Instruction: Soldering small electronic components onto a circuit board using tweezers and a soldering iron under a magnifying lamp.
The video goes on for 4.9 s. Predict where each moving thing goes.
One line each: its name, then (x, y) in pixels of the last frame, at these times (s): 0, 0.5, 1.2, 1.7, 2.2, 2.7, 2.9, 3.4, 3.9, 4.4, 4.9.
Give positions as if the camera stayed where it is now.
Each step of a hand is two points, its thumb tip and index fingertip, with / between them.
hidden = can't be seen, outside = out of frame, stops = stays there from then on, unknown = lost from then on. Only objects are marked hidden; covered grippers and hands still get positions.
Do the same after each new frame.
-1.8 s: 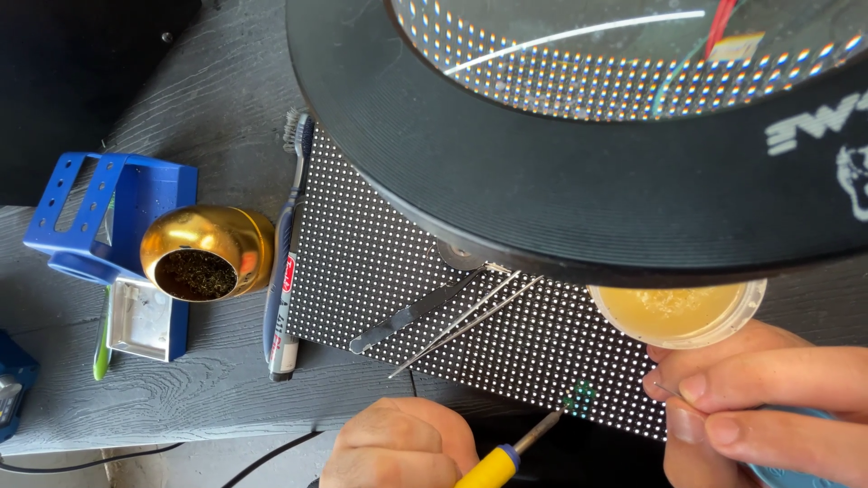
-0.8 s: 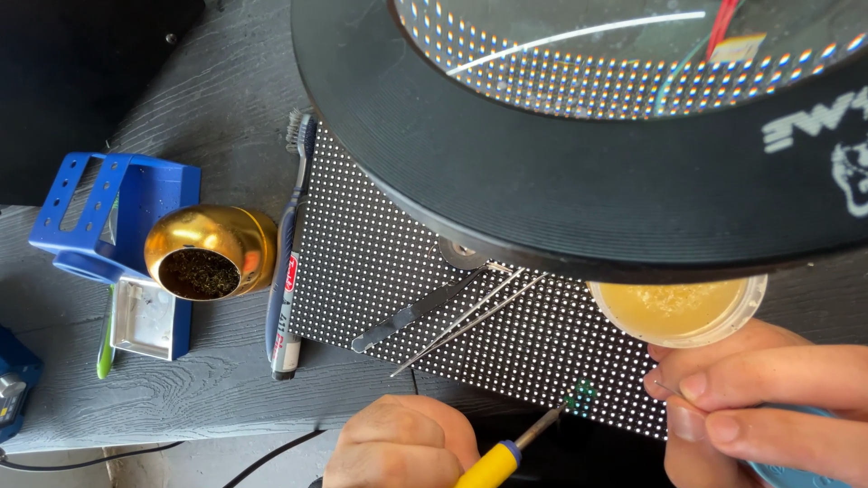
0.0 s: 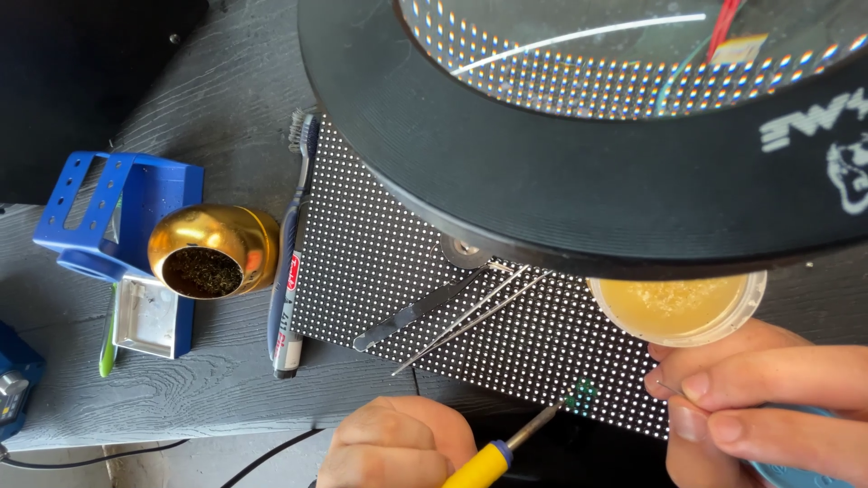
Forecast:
soldering iron with blue and yellow handle: (481, 466) (242, 481) (135, 348) (147, 351) outside (17, 345) (57, 303) (74, 297) stops
light blue spool of solder wire: (803, 441) outside (818, 252) (798, 264) (803, 259) (816, 259) (804, 271) (803, 289) (806, 280) (823, 283) (789, 309)
left hand: (482, 474)/outside outside outside outside outside outside outside (72, 430)/outside outside (430, 409)/(423, 408) outside
right hand: (713, 455)/(676, 386) outside (738, 332)/(757, 298) (713, 361)/(763, 310) (723, 337)/(760, 319) (736, 330)/(761, 321) (725, 359)/(759, 347) (791, 407)/(775, 391) outside unknown

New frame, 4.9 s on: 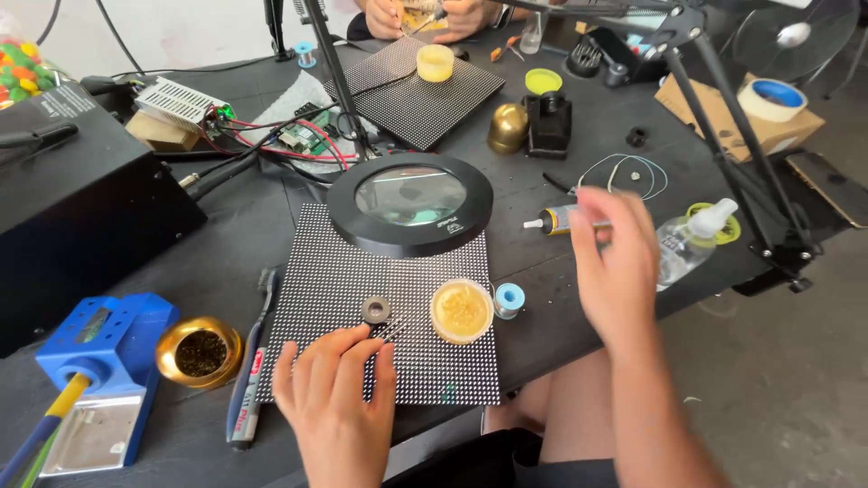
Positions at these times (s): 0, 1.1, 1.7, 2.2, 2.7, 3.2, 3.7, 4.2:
black strip of LED component tape: (559, 184) hidden (446, 389) (445, 386) (451, 407) (463, 407) (468, 411) hidden
left hand: (387, 343)/(378, 346) (381, 426)/(330, 388) (391, 414)/(369, 383) (411, 414)/(376, 373) (412, 404)/(419, 392) (429, 408)/(435, 403) (447, 412)/(456, 398) outside/(497, 475)
right hand: (579, 214)/(573, 199) (443, 360)/(436, 353) (428, 417)/(432, 401) (450, 414)/(456, 384) (453, 424)/(458, 398) (460, 406)/(453, 402) (471, 407)/(470, 417) (484, 472)/outside

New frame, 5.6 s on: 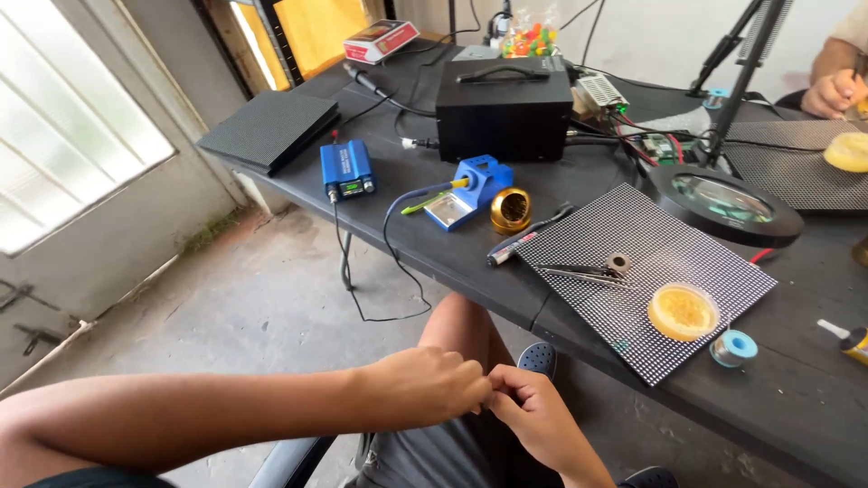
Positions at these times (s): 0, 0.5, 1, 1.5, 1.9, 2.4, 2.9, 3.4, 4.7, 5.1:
left hand: (476, 400)/(463, 394) (455, 416)/(448, 418) (463, 387)/(443, 418) (466, 391)/(494, 406) (471, 401)/(495, 386) (474, 402)/(467, 396) (481, 417)/(455, 404) (477, 422)/(453, 422) (464, 393)/(469, 418) (460, 367)/(466, 416)
right hand: (485, 393)/(492, 412) (466, 410)/(478, 427) (471, 400)/(474, 413) (479, 395)/(492, 412) (481, 402)/(482, 411) (479, 390)/(486, 412) (479, 397)/(485, 418) (476, 410)/(484, 429) (480, 393)/(478, 414) (475, 400)/(457, 424)

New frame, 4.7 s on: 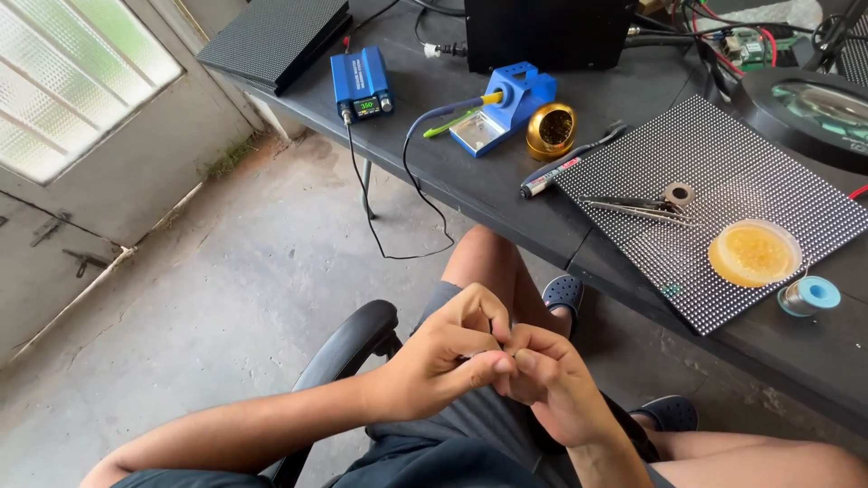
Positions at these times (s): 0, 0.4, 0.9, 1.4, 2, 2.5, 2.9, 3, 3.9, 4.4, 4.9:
left hand: (502, 364)/(506, 386) (498, 333)/(503, 386) (507, 321)/(465, 375) (465, 280)/(438, 321) (511, 161)/(484, 179) (521, 163)/(510, 141) (501, 152)/(507, 151) (503, 158)/(513, 158) (698, 313)/(714, 286) (717, 313)/(722, 303) (717, 330)/(728, 316)
right hand: (516, 351)/(513, 373) (513, 364)/(489, 386) (509, 369)/(476, 380) (584, 381)/(603, 402) (604, 337)/(580, 358) (615, 332)/(586, 347) (629, 337)/(597, 349) (634, 339)/(599, 349) (687, 325)/(650, 319) (715, 326)/(677, 318) (722, 340)/(679, 324)

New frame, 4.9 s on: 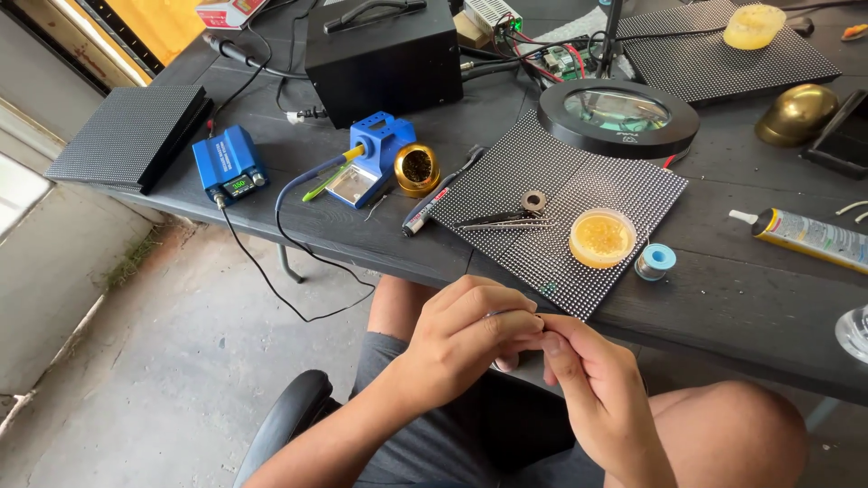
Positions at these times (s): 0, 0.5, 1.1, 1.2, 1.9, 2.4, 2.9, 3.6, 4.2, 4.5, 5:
black strip of LED component tape: hidden (544, 316) (548, 323) (551, 325) (551, 337) (543, 332) (545, 326) (552, 330) (550, 323) (594, 307) (669, 280)
left hand: (531, 338)/(538, 321) (538, 333)/(546, 319) (533, 350)/(545, 324) (536, 361)/(545, 330) (537, 350)/(534, 329) (527, 340)/(530, 323) (525, 348)/(534, 327) (527, 354)/(544, 331) (524, 317)/(531, 306) (532, 308)/(524, 313) (519, 281)/(508, 288)
right hand: (552, 339)/(525, 332) (557, 334)/(531, 329) (561, 337)/(536, 341) (563, 340)/(537, 337) (555, 341)/(528, 338) (547, 345)/(524, 324) (550, 340)/(524, 325) (560, 338)/(536, 336) (550, 322)/(531, 323) (537, 327)/(524, 328) (630, 312)/(611, 315)

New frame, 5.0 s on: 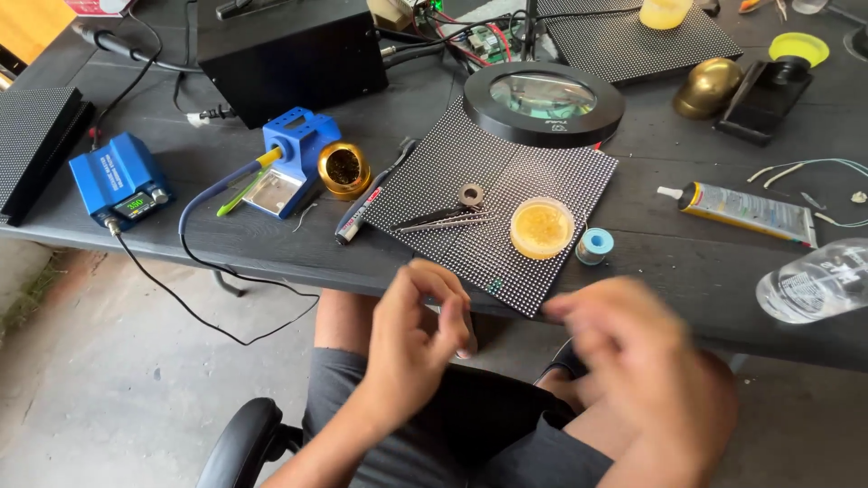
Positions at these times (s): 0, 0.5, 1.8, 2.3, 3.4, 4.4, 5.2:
black strip of LED component tape: (612, 263) (677, 228) (676, 237) stops
silver tweezers: (448, 222) (448, 222) (448, 222) (454, 216) (453, 231) (466, 253) (468, 261)
left hand: (461, 299)/(450, 308) (456, 262)/(443, 249) (445, 263)/(437, 254) (440, 207)/(427, 210) (457, 192)/(452, 179) (479, 223)/(478, 208) (481, 230)/(483, 217)
right hand: (579, 320)/(561, 321) (661, 232)/(662, 217) (481, 347)/(481, 352) (538, 259)/(537, 260) (512, 243)/(517, 236) (654, 200)/(652, 194) (642, 203)/(636, 194)

